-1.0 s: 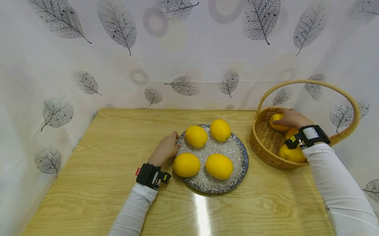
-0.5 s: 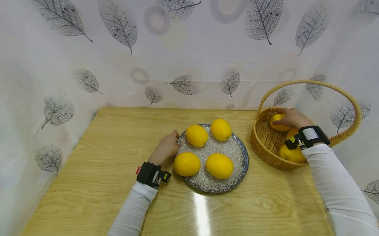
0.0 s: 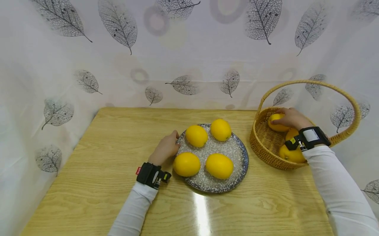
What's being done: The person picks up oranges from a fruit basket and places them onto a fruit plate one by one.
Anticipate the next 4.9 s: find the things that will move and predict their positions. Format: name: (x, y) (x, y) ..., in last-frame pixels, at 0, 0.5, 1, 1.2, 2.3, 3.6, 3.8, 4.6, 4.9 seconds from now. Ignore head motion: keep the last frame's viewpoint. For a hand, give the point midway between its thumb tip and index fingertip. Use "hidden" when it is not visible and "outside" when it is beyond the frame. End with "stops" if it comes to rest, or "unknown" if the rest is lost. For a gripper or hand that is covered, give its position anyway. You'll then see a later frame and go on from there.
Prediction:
yellow-orange citrus fruit: (278, 122) (278, 119) (277, 119) (276, 121) (268, 127) (238, 135) (236, 137) (227, 144) (225, 146)
right hand: (276, 117) (277, 114) (275, 115) (274, 117) (264, 124) (235, 134) (232, 135) (222, 143) (221, 145)

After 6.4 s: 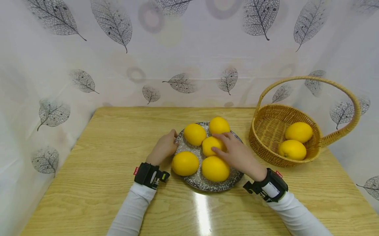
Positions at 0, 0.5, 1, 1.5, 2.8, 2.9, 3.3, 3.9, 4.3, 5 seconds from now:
right hand: (213, 142) (214, 141) (219, 140) (238, 131) (287, 120) (289, 120) (292, 123) (289, 131) stops

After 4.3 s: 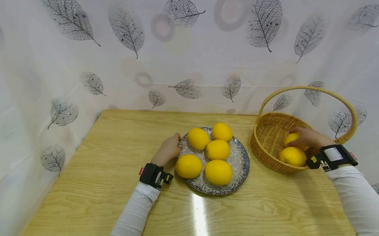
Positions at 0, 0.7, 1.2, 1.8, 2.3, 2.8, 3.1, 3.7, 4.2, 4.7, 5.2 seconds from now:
yellow-orange citrus fruit: (297, 141) (297, 141) (296, 141) (296, 139) (297, 138) (297, 136) (298, 135) (297, 134) (290, 131) (281, 133) (269, 135)
right hand: (290, 139) (289, 139) (289, 138) (290, 136) (290, 133) (292, 132) (294, 131) (292, 130) (283, 128) (275, 130) (261, 133)

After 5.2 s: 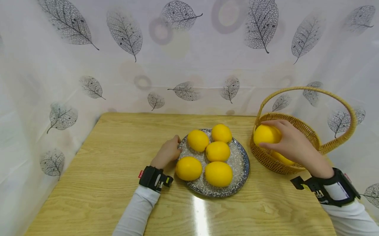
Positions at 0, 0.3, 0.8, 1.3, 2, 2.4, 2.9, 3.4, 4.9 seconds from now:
yellow-orange citrus fruit: (267, 136) (261, 138) (249, 143) (241, 147) (238, 153) stops
right hand: (260, 134) (253, 136) (242, 141) (236, 147) (232, 152) (232, 152) (233, 152) (233, 153) (243, 145)

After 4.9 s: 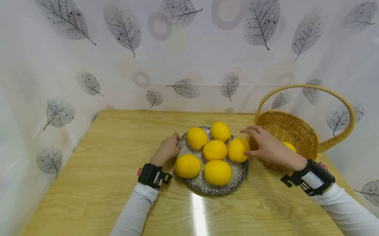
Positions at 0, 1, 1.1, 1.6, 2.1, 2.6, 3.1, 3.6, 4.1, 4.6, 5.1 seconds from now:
yellow-orange citrus fruit: (285, 151) (285, 151) (285, 151) (284, 152) (284, 152) (284, 152) (283, 152) (282, 150) (283, 147) (281, 145) (276, 144)
right hand: (242, 143) (269, 136) (270, 139) (273, 149) (272, 149) (272, 151) (272, 153) (271, 151) (271, 145) (270, 143) (265, 142)

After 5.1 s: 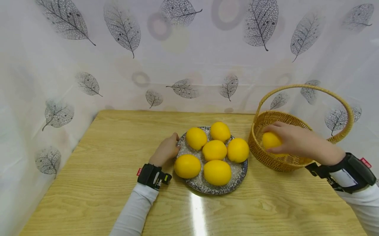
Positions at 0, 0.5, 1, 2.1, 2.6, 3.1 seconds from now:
yellow-orange citrus fruit: (275, 144) (263, 150) (244, 159) (235, 164) (229, 168) (229, 168)
right hand: (264, 142) (253, 151) (236, 161) (227, 167) (223, 171) (223, 170)

